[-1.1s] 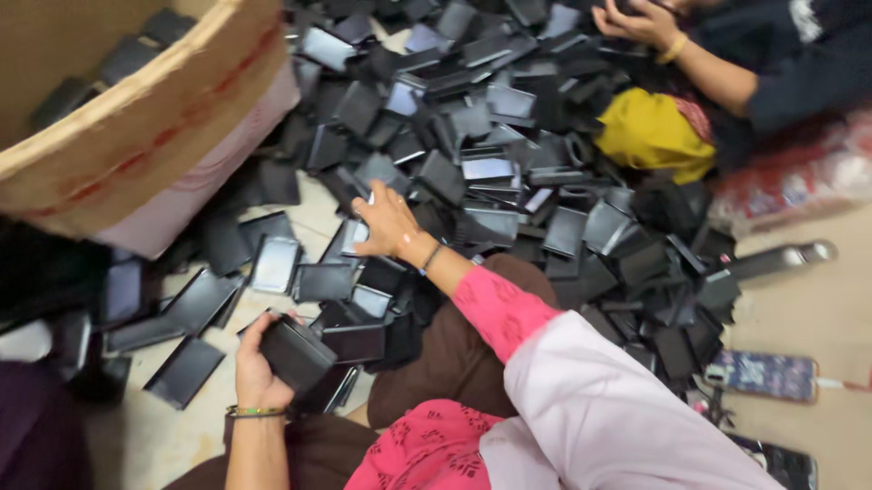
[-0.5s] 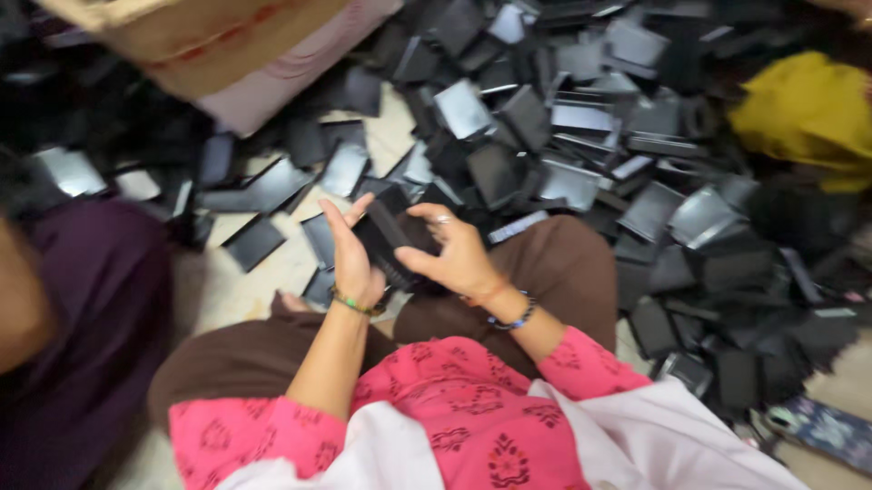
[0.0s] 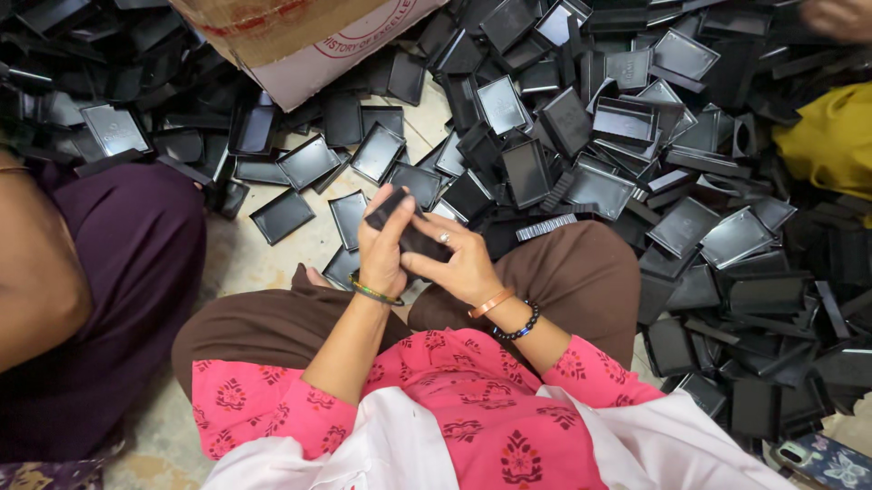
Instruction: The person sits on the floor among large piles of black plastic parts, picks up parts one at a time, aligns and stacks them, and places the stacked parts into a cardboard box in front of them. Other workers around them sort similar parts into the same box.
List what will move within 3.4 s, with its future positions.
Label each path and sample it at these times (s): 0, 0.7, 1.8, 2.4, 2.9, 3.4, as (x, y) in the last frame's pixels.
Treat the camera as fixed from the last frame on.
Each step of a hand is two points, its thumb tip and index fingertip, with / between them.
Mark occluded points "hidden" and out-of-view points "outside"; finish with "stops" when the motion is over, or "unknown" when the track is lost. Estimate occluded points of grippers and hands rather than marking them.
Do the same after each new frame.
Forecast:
flat black plastic part: hidden hidden (414, 286) (378, 250) (369, 249) (378, 241)
ribbed black plastic part: hidden hidden (454, 211) (387, 248) (375, 239) (385, 233)
left hand: (392, 205)/(391, 186) (276, 209)/(292, 199) (386, 219)/(426, 244) (315, 213)/(363, 201) (305, 200)/(357, 189) (323, 200)/(371, 185)

